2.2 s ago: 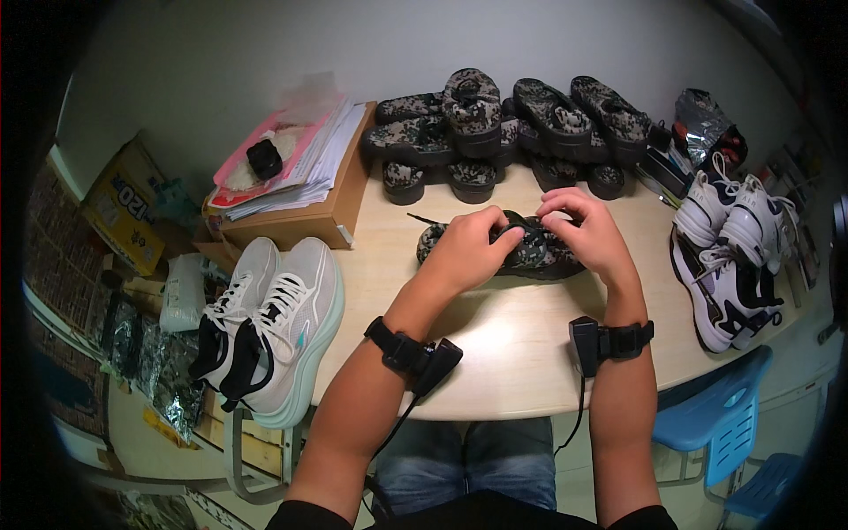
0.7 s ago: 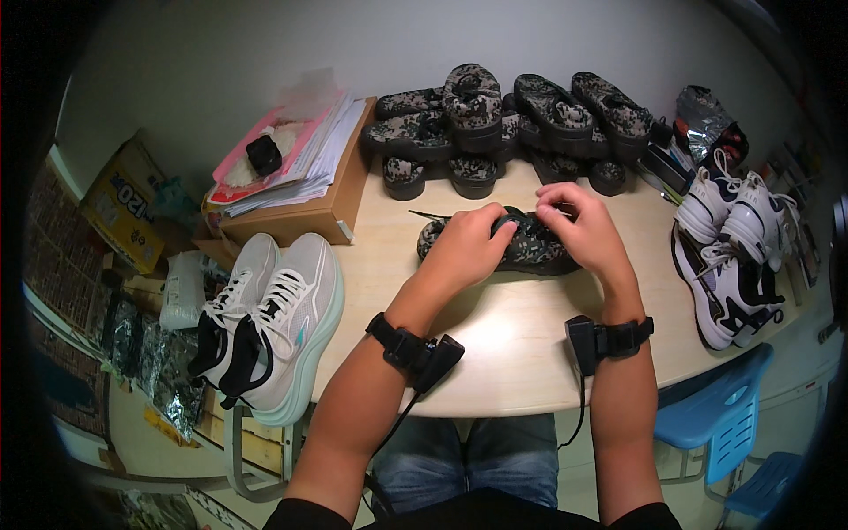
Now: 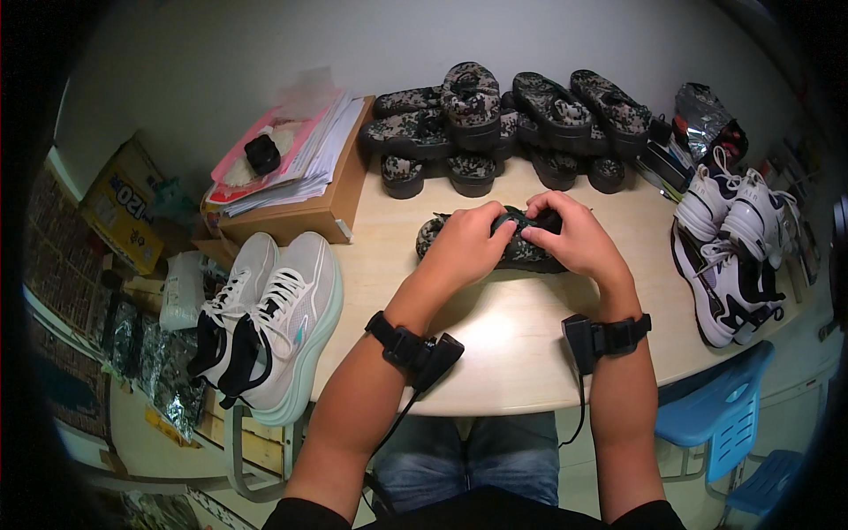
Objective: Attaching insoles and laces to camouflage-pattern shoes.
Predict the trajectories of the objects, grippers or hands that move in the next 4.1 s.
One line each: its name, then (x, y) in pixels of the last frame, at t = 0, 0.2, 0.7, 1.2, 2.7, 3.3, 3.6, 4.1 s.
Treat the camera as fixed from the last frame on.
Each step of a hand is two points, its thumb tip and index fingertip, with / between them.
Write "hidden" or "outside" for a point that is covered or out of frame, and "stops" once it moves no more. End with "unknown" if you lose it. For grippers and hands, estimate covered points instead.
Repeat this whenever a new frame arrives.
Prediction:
black shoelace: (529, 219) (529, 217) (528, 217) (528, 216) (544, 210) (558, 203) (550, 213) (533, 221)
left hand: (511, 224)/(501, 224) (512, 224)/(502, 224) (512, 225)/(501, 224) (511, 224)/(500, 224) (514, 225)/(503, 223) (506, 211)/(499, 229) (520, 268)/(515, 237) (520, 255)/(510, 233)
right hand: (531, 229)/(538, 217) (532, 231)/(541, 222) (530, 231)/(539, 221) (531, 232)/(538, 224) (542, 209)/(545, 198) (576, 182)/(582, 179) (556, 198)/(558, 191) (538, 221)/(538, 219)

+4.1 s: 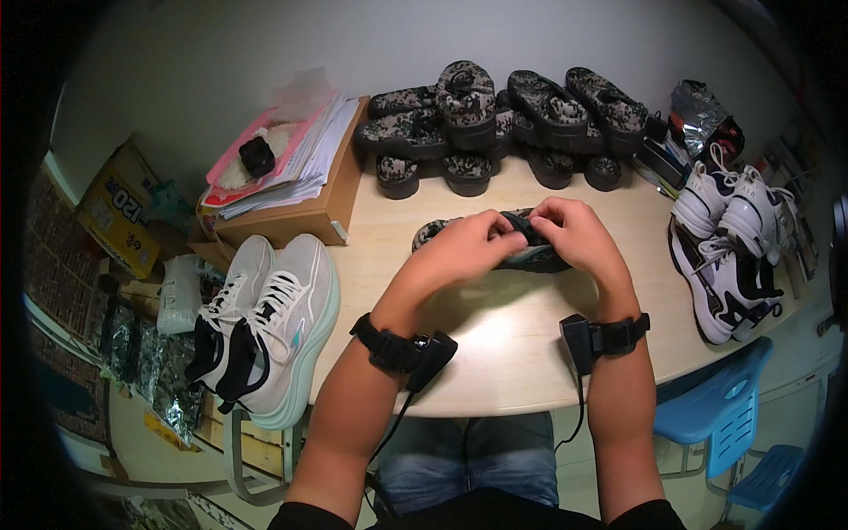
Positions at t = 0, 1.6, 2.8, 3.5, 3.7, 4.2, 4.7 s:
black shoelace: (530, 220) (556, 212) (537, 203) (543, 205) (554, 201) (534, 226) (567, 210)
left hand: (518, 255)/(507, 232) (515, 258)/(499, 201) (516, 258)/(503, 213) stops
right hand: (536, 220)/(536, 218) (575, 187)/(570, 170) (547, 210)/(543, 200) (557, 197)/(557, 194) (583, 182)/(583, 179) (539, 226)/(535, 221) (578, 187)/(579, 176)

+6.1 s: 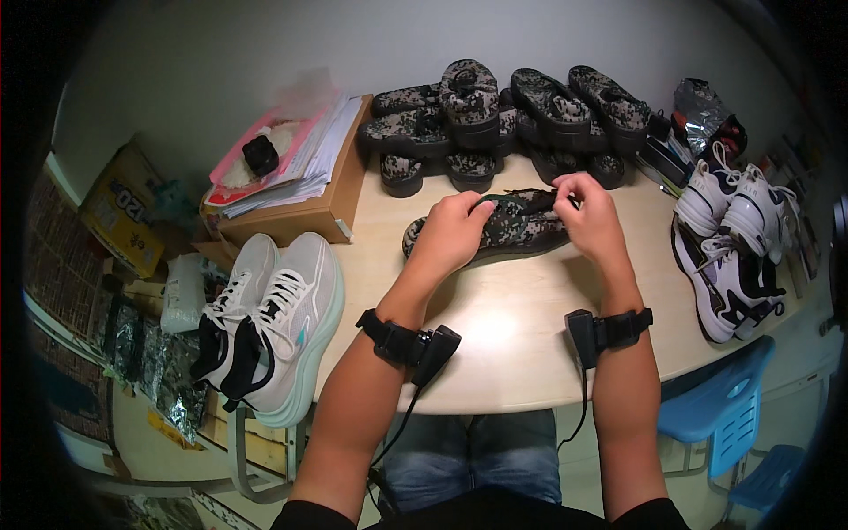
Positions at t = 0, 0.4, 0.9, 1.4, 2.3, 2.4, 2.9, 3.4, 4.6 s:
black shoelace: (543, 200) (522, 204) (547, 198) (526, 199) (569, 196) (569, 192) (544, 207) (610, 196) (585, 232)
left hand: (488, 204)/(484, 213) (490, 206)/(485, 213) (492, 205)/(485, 210) (490, 206)/(485, 210) (491, 206)/(485, 209) (489, 209)/(482, 211) (492, 207)/(484, 212) (490, 206)/(484, 210) (552, 184)/(564, 209)
right hand: (559, 199)/(562, 194) (527, 219)/(532, 203) (579, 173)/(579, 171) (530, 217)/(535, 209) (583, 175)/(584, 174) (587, 178)/(585, 173) (550, 219)/(546, 209) (636, 178)/(633, 172) (572, 172)/(566, 167)

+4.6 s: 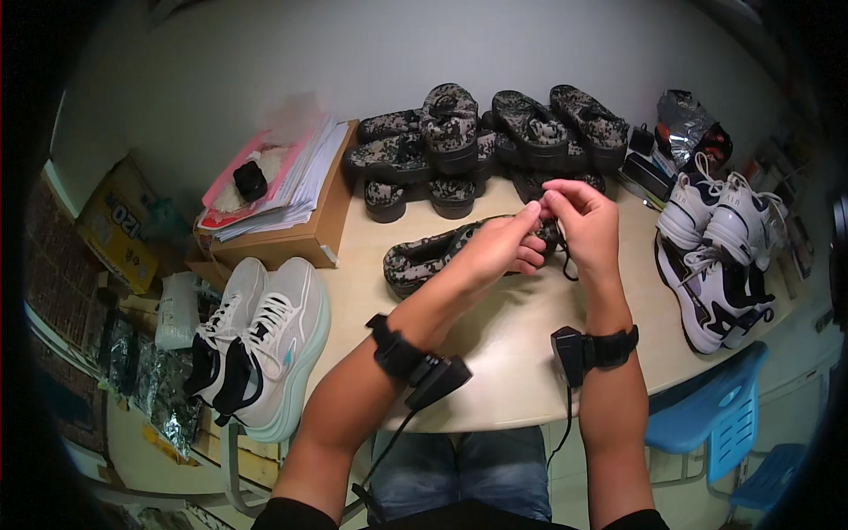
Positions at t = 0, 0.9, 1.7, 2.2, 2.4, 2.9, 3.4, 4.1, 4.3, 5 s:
black shoelace: (564, 252) (483, 219) (529, 225) (532, 220) (531, 227) (490, 184) (437, 175) (432, 180) (455, 309) (497, 270)
left hand: (529, 206)/(543, 230) (462, 148)/(492, 156) (532, 193)/(553, 206) (532, 193)/(553, 203) (536, 197)/(555, 209) (438, 128)/(472, 137) (287, 135)/(315, 126) (277, 132)/(304, 122) (339, 107)/(371, 120) (529, 207)/(540, 235)
right hand: (551, 193)/(544, 188) (513, 237)/(505, 225) (541, 203)/(539, 192) (537, 204)/(533, 191) (535, 206)/(540, 174) (526, 214)/(530, 171) (582, 194)/(571, 185) (586, 203)/(585, 197) (595, 271)/(596, 264) (540, 216)/(539, 207)

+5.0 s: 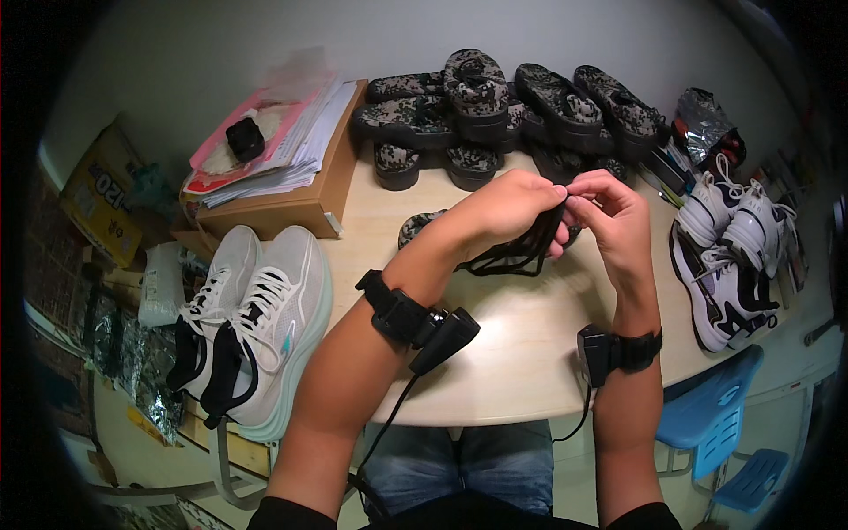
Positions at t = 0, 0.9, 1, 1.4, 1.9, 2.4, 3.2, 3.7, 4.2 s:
camouflage shoe: (493, 252) (493, 252) (493, 252) (493, 252) (493, 252) (493, 252) (493, 241) (478, 242) (475, 240)
black shoelace: (523, 252) (565, 190) (564, 182) (508, 143) (521, 182) (508, 184) (500, 196) (492, 185) (501, 175)
left hand: (562, 187)/(571, 217) (553, 194)/(548, 226) (547, 182)/(536, 212) (467, 106)/(484, 126) (495, 116)/(516, 151) (494, 116)/(509, 142) (508, 213)/(476, 221) (501, 199)/(469, 211) (510, 186)/(503, 212)
right hand: (573, 197)/(572, 188) (600, 177)/(596, 169) (620, 173)/(617, 164) (553, 190)/(552, 178) (562, 185)/(561, 177) (532, 204)/(526, 190) (530, 243)/(515, 241) (525, 263)/(486, 244) (523, 266)/(480, 250)

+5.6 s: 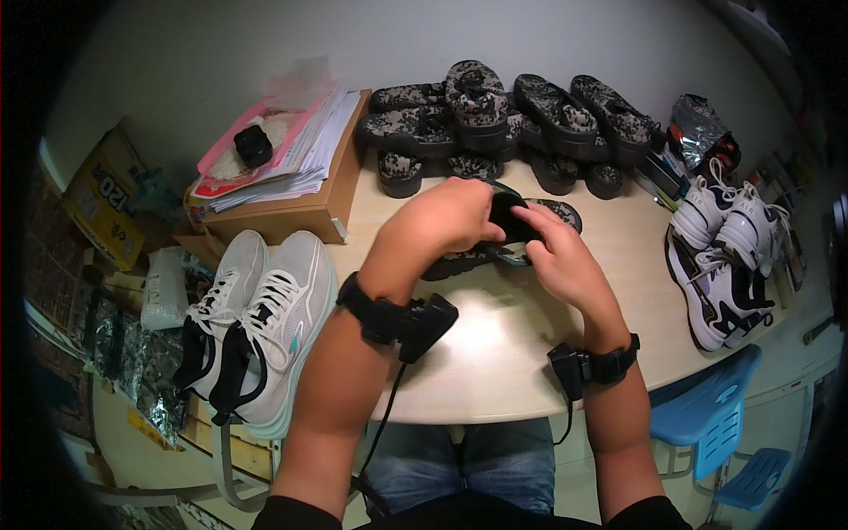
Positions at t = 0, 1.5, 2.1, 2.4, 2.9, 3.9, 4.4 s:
camouflage shoe: (501, 244) (497, 242) (536, 222) (567, 185) (568, 98) (574, 78) (564, 76)
left hand: (498, 238)/(474, 225) (488, 253)/(465, 227) (509, 225)/(506, 196) (496, 208)/(501, 158) (499, 114)/(476, 70) (534, 76)/(517, 69) (513, 77)/(486, 55)
right hand: (536, 244)/(519, 212) (506, 264)/(505, 241) (601, 183)/(596, 179) (644, 180)/(634, 176) (645, 182)/(613, 169) (530, 230)/(515, 234) (533, 226)/(516, 230)

